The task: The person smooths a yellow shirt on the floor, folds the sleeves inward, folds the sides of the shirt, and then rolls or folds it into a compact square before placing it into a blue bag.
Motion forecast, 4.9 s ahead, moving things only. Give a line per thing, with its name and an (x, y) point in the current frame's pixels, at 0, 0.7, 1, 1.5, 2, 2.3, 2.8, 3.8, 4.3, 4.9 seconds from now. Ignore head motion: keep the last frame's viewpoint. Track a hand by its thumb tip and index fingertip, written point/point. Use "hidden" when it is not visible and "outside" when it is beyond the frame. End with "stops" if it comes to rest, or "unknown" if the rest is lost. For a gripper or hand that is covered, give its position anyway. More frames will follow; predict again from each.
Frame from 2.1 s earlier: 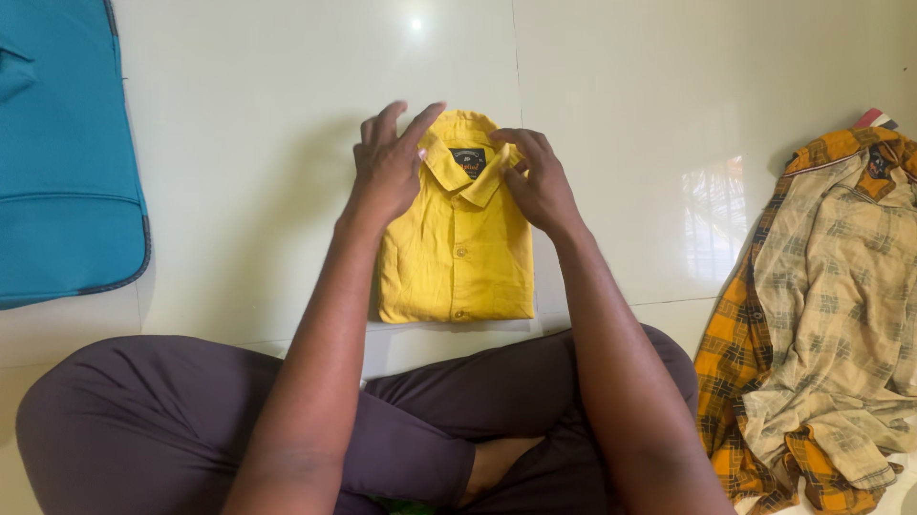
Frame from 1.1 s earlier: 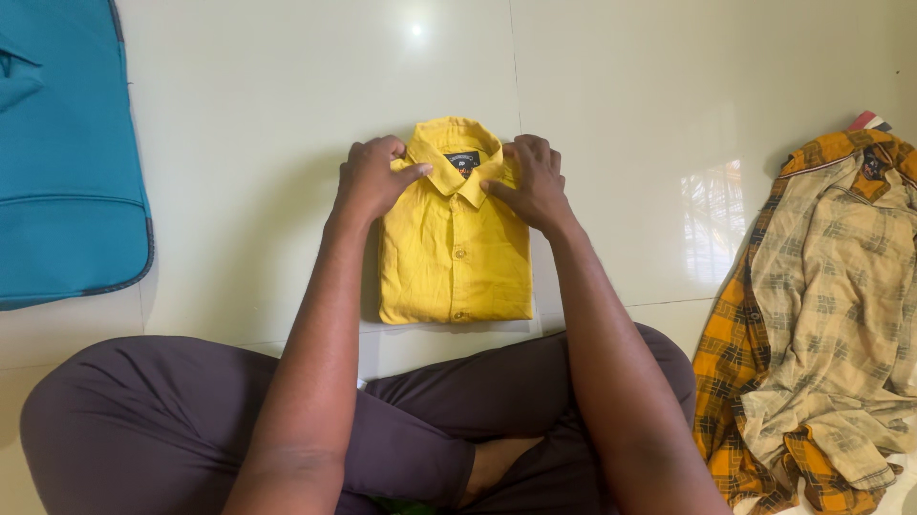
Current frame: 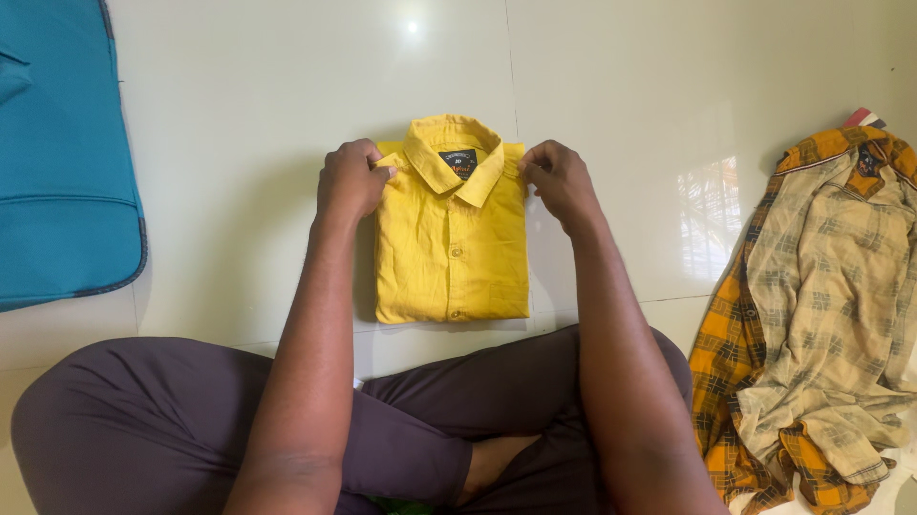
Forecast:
left hand: (394, 169)/(379, 168) (391, 165)/(384, 165) (390, 162)/(379, 161) (391, 169)/(375, 161) (404, 158)/(395, 134) (439, 197)/(454, 169) (443, 187)/(447, 178) (441, 193)/(436, 192) (416, 158)/(397, 126) (416, 161)/(400, 146)
right hand: (523, 170)/(525, 168) (531, 168)/(532, 168) (518, 164)/(523, 158) (520, 156)/(523, 152) (508, 168)/(511, 146) (468, 213)/(469, 190) (459, 207)/(469, 177) (481, 183)/(488, 174) (495, 169)/(504, 139) (490, 167)/(502, 153)

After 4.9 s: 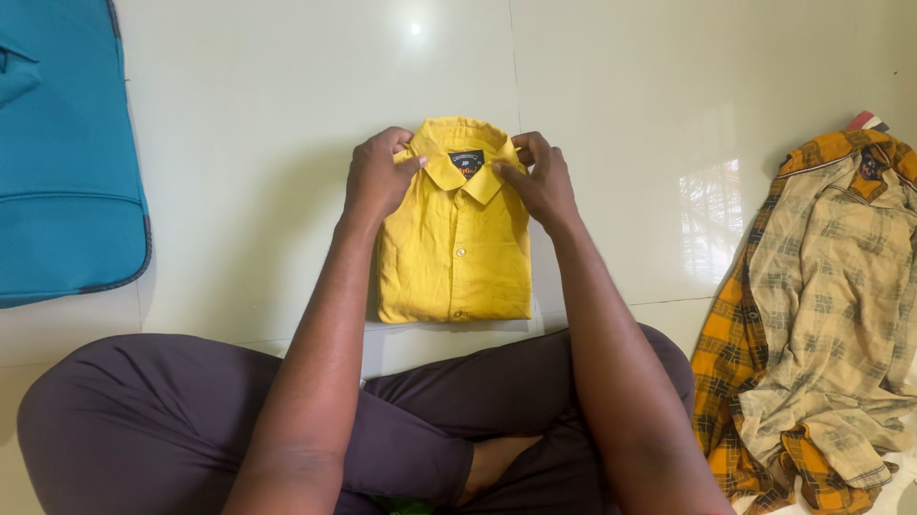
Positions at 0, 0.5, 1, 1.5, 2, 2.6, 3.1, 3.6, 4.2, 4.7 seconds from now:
yellow collared shirt: (454, 225) (467, 229) (454, 224) (465, 242) (464, 254) (460, 258) (464, 246) (467, 246) (463, 236) (463, 236)
left hand: (424, 159)/(409, 144) (407, 157)/(400, 155) (390, 150)/(366, 142) (408, 284)/(388, 276) (396, 324)/(387, 313) (411, 296)/(390, 259) (469, 286)/(445, 241) (462, 277)/(427, 231) (426, 260)/(377, 242) (428, 252)/(386, 240)
right hand: (498, 166)/(510, 152) (527, 164)/(530, 146) (502, 163)/(528, 123) (418, 259)/(421, 214) (402, 295)/(404, 243) (501, 239)/(514, 198) (492, 233)/(516, 192) (508, 226)/(524, 193) (520, 233)/(542, 220) (483, 223)/(496, 214)

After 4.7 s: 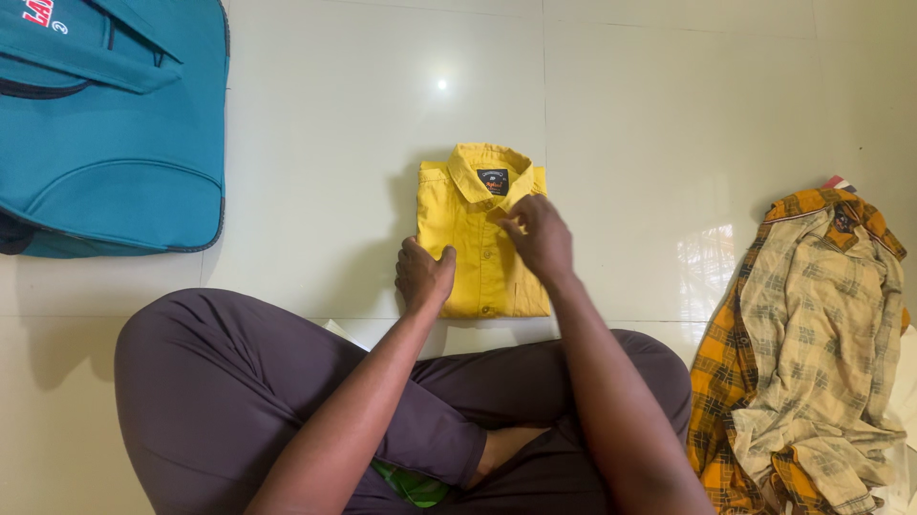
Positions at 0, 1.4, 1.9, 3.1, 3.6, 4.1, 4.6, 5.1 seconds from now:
yellow collared shirt: (484, 235) (495, 224) (488, 224) (497, 235) (495, 231) (492, 235) (569, 222) (649, 208)
blue duffel bag: (109, 122) (109, 122) (109, 122) (80, 107) (148, 104) (170, 112) (364, 153) (411, 173)
left hand: (451, 250)/(413, 239) (458, 268)/(420, 245) (502, 301)/(503, 273) (144, 162)/(16, 141) (279, 144)/(211, 100) (281, 123)/(259, 91) (518, 231)/(515, 183) (314, 205)/(306, 208)
right hand: (504, 223)/(515, 215) (533, 235)/(563, 207) (487, 238)/(506, 236) (493, 256)/(510, 240) (493, 251)/(510, 237) (496, 249)/(510, 242) (565, 232)/(571, 224) (668, 228)/(686, 224)

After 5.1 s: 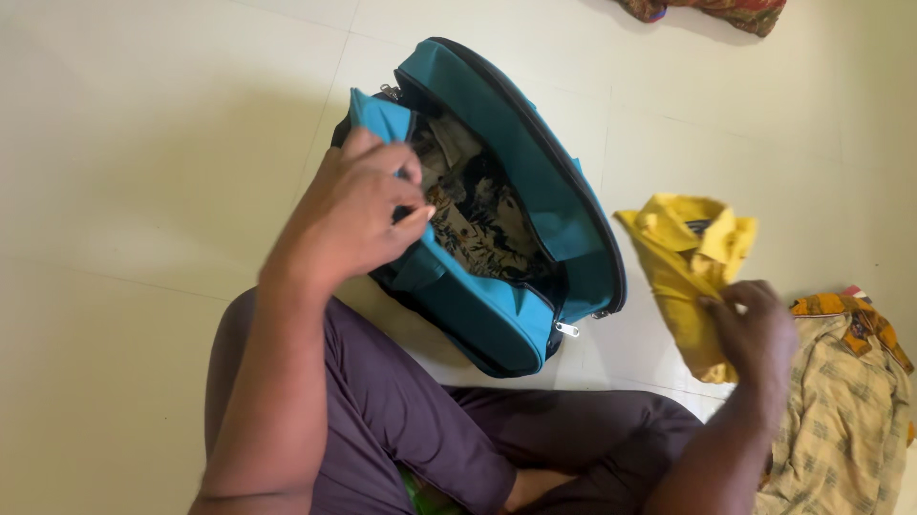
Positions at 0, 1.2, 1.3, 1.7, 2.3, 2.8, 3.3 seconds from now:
yellow collared shirt: (695, 283) (462, 199) (459, 195) (473, 199) (460, 197) (473, 185) (473, 185)
left hand: (429, 211)/(417, 212) (415, 249)/(408, 246) (416, 246)/(409, 245) (419, 241)/(411, 239) (418, 237)/(416, 234) (458, 284)/(455, 242) (439, 229)/(447, 233)
right hand: (702, 307)/(719, 307) (501, 221)/(509, 213) (490, 211)/(502, 206) (492, 214)/(506, 189) (466, 198)/(497, 152) (630, 284)/(595, 258) (564, 326)/(583, 300)

